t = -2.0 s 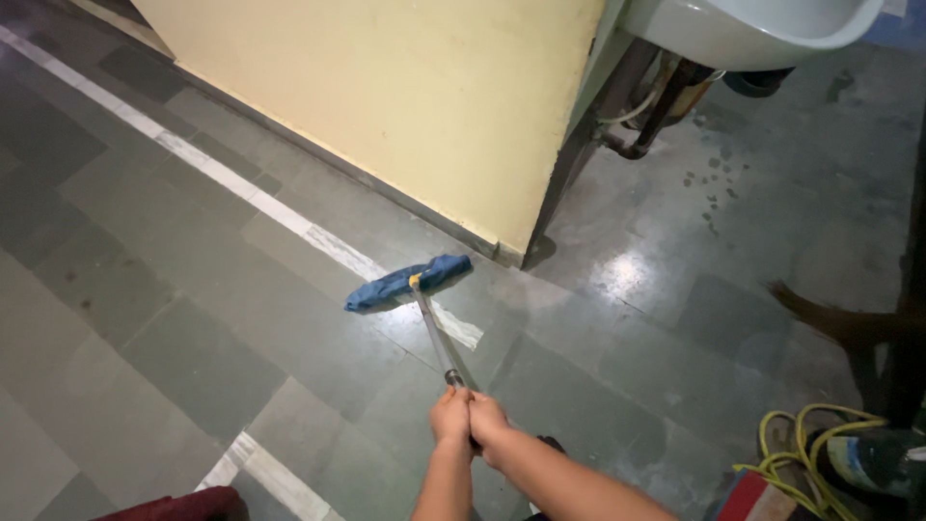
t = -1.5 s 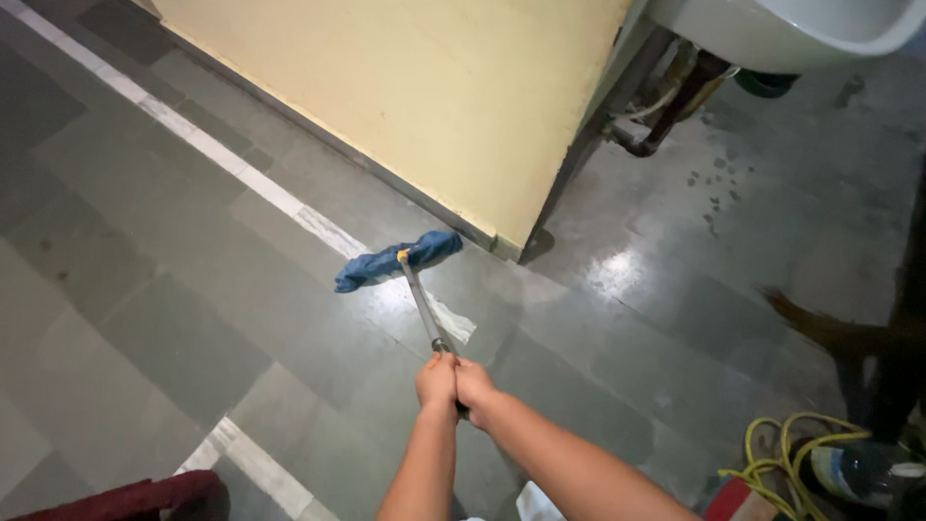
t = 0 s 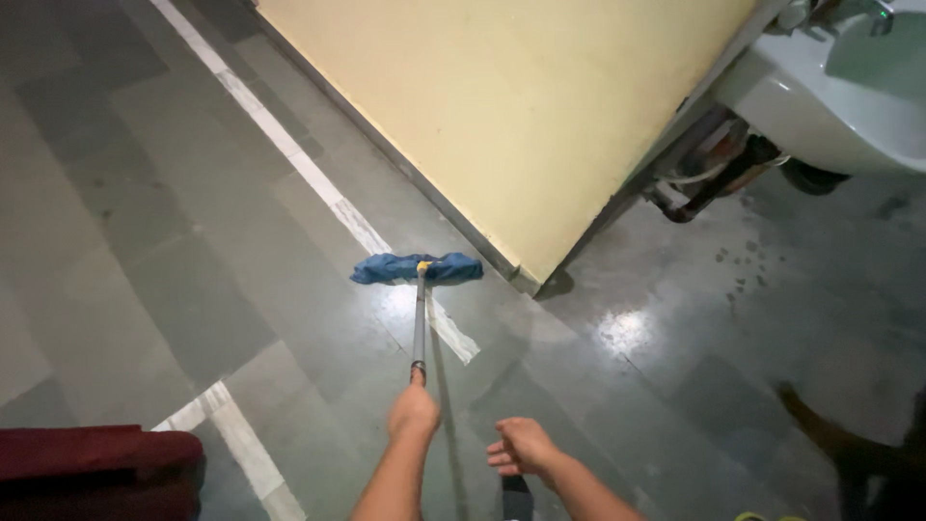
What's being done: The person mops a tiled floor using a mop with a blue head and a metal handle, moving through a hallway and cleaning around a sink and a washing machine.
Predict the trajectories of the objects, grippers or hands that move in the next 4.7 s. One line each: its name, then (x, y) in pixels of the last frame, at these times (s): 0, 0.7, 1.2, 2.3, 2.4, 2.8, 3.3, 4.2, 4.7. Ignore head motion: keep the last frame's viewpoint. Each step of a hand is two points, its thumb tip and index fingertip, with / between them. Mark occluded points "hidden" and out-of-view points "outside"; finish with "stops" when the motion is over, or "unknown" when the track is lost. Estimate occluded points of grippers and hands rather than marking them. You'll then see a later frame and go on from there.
mop with blue head and metal handle: (422, 269) (415, 262) (416, 268) (423, 283) (423, 281) (403, 283) (407, 283) (380, 239) (369, 247)
left hand: (419, 400)/(413, 366) (415, 379)/(405, 356) (438, 407)/(424, 366) (415, 397)/(406, 368) (410, 398)/(407, 368) (367, 384)/(371, 363) (379, 412)/(376, 420) (376, 378)/(364, 353) (358, 364)/(349, 338)
right hand: (503, 425)/(497, 427) (511, 422)/(507, 426) (517, 431)/(513, 436) (495, 402)/(491, 400) (496, 401)/(495, 390) (495, 386)/(492, 356) (509, 397)/(507, 376) (547, 441)/(540, 427) (485, 390)/(486, 359)

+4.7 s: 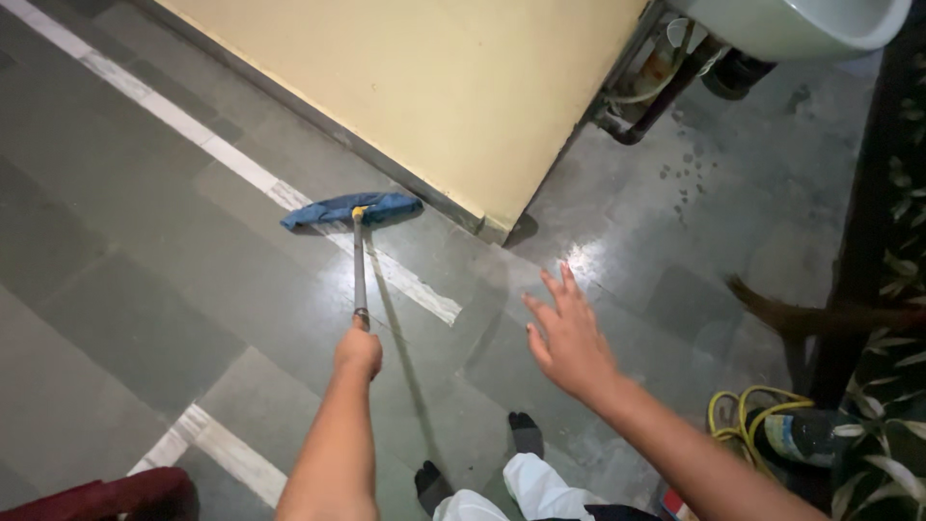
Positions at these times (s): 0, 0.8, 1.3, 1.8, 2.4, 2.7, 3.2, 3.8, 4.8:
mop with blue head and metal handle: (359, 214) (375, 241) (395, 275) (406, 283) (391, 272) (372, 253) (311, 172) (274, 168) (290, 181)
left hand: (374, 336)/(356, 312) (385, 378)/(368, 349) (414, 409)/(389, 380) (434, 426)/(408, 401) (375, 384)/(365, 367) (320, 327)/(317, 329) (300, 272)/(297, 266) (265, 267)/(271, 275) (363, 251)/(382, 255)
right hand: (531, 329)/(526, 300) (558, 333)/(550, 310) (568, 336)/(559, 314) (553, 327)/(544, 306) (521, 330)/(510, 311) (504, 315)/(498, 296) (474, 338)/(474, 319) (441, 332)/(442, 317) (372, 285)/(366, 235)

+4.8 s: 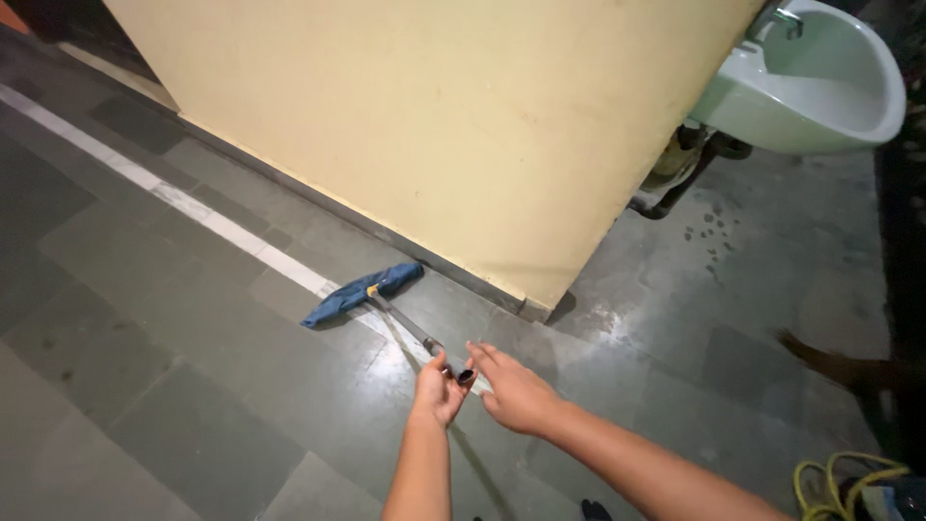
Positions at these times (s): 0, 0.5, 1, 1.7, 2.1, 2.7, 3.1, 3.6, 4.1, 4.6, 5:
mop with blue head and metal handle: (372, 292) (372, 291) (386, 279) (420, 277) (430, 287) (452, 301) (461, 302) (466, 304) (468, 308) stops
left hand: (443, 352)/(459, 354) (417, 340)/(457, 345) (439, 332)/(481, 332) (485, 321)/(500, 320) (511, 334)/(525, 336) (529, 351)/(543, 355) (539, 355)/(552, 358) (540, 357)/(551, 360) (538, 362)/(548, 364) (535, 363)/(547, 367) (545, 361)/(559, 372)
right hand: (485, 395)/(472, 346) (471, 379)/(448, 352) (476, 362)/(468, 344) (492, 354)/(485, 336) (513, 384)/(496, 366) (550, 411)/(521, 371) (563, 415)/(531, 377) (548, 410)/(527, 379) (555, 416)/(535, 386) (546, 417)/(534, 392) (560, 420)/(540, 390)

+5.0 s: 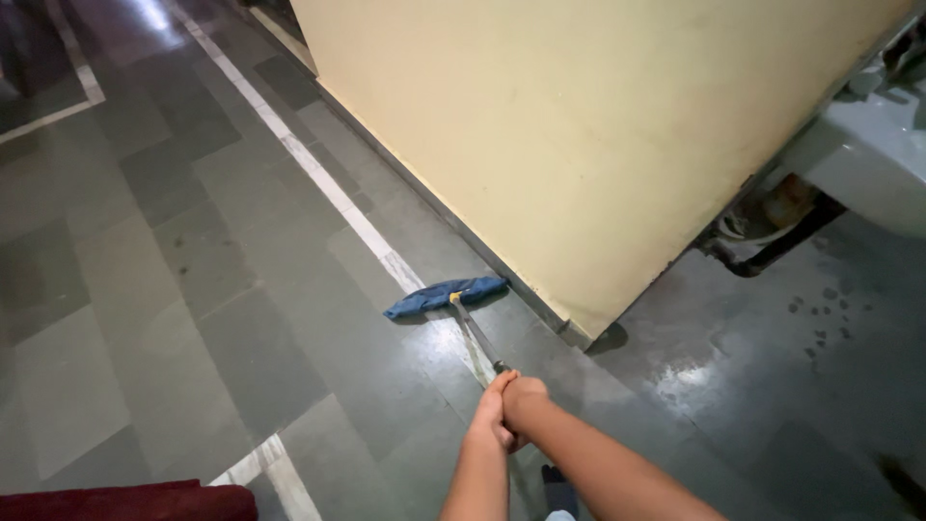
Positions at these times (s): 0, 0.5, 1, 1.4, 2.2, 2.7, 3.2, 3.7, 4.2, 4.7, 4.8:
mop with blue head and metal handle: (454, 298) (450, 297) (444, 297) (446, 295) (439, 304) (434, 309) (444, 323) (470, 347) (480, 369) (489, 384) (490, 385)
left hand: (514, 369)/(527, 386) (492, 361)/(525, 389) (505, 365)/(524, 383) (518, 383)/(527, 396) (504, 393)/(515, 403) (499, 401)/(509, 411) (512, 414)/(522, 424) (547, 437)/(555, 445) (570, 458)/(580, 465) (584, 485)/(595, 493) (584, 487)/(593, 493)
right hand: (513, 432)/(508, 398) (498, 408)/(498, 381) (510, 423)/(512, 405) (513, 461)/(503, 383) (492, 466)/(490, 393) (487, 474)/(485, 403) (502, 486)/(496, 415) (542, 514)/(529, 441) outside/(550, 462) outside/(563, 490) outside/(563, 494)

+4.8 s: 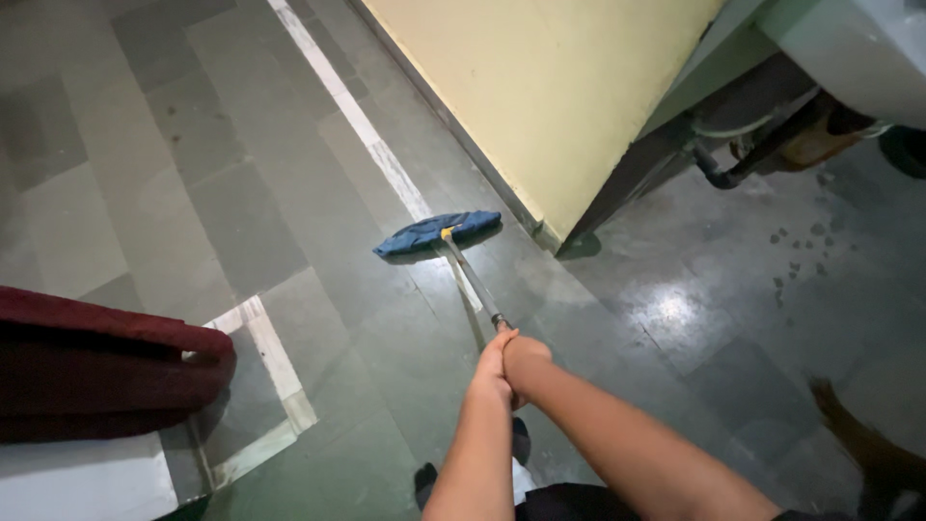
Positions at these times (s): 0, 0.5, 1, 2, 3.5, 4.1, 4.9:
mop with blue head and metal handle: (446, 234) (435, 233) (427, 238) (448, 228) (275, 188) (275, 220) (269, 289)
left hand: (516, 328)/(525, 339) (501, 333)/(512, 343) (487, 339)/(500, 350) (510, 302)/(519, 317) (359, 239)/(354, 251) (336, 272)/(339, 273) (356, 305)/(371, 310)
right hand: (507, 387)/(497, 332) (485, 383)/(484, 333) (472, 389)/(473, 342) (504, 351)/(507, 338) (360, 281)/(364, 267) (350, 304)/(358, 298) (380, 339)/(373, 335)

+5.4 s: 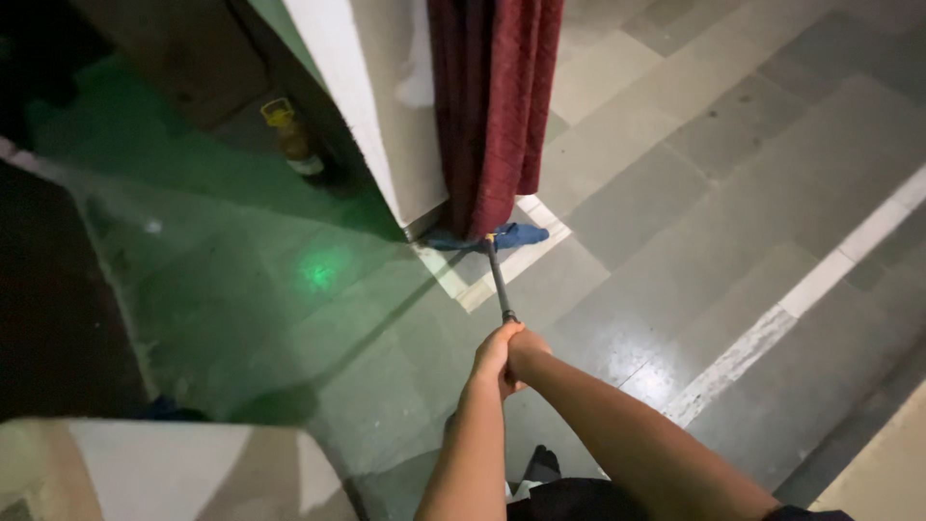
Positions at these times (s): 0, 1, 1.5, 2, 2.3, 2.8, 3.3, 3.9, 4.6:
mop with blue head and metal handle: (489, 239) (439, 312) (409, 285) (384, 315) (391, 315) (407, 297) (428, 310) (451, 296) (482, 316)
left hand: (518, 322)/(523, 332) (516, 412)/(516, 409) (445, 382)/(454, 389) (396, 426)/(383, 390) (381, 430)/(369, 382) (369, 421)/(360, 373) (389, 409)/(384, 357) (391, 400)/(395, 351) (433, 373)/(428, 322)
right hand: (500, 346)/(505, 354) (506, 458)/(504, 442) (463, 414)/(463, 399) (461, 439)/(461, 405) (459, 455)/(457, 415) (500, 441)/(492, 396) (508, 488)/(507, 442) (516, 472)/(513, 422) outside/(528, 465)

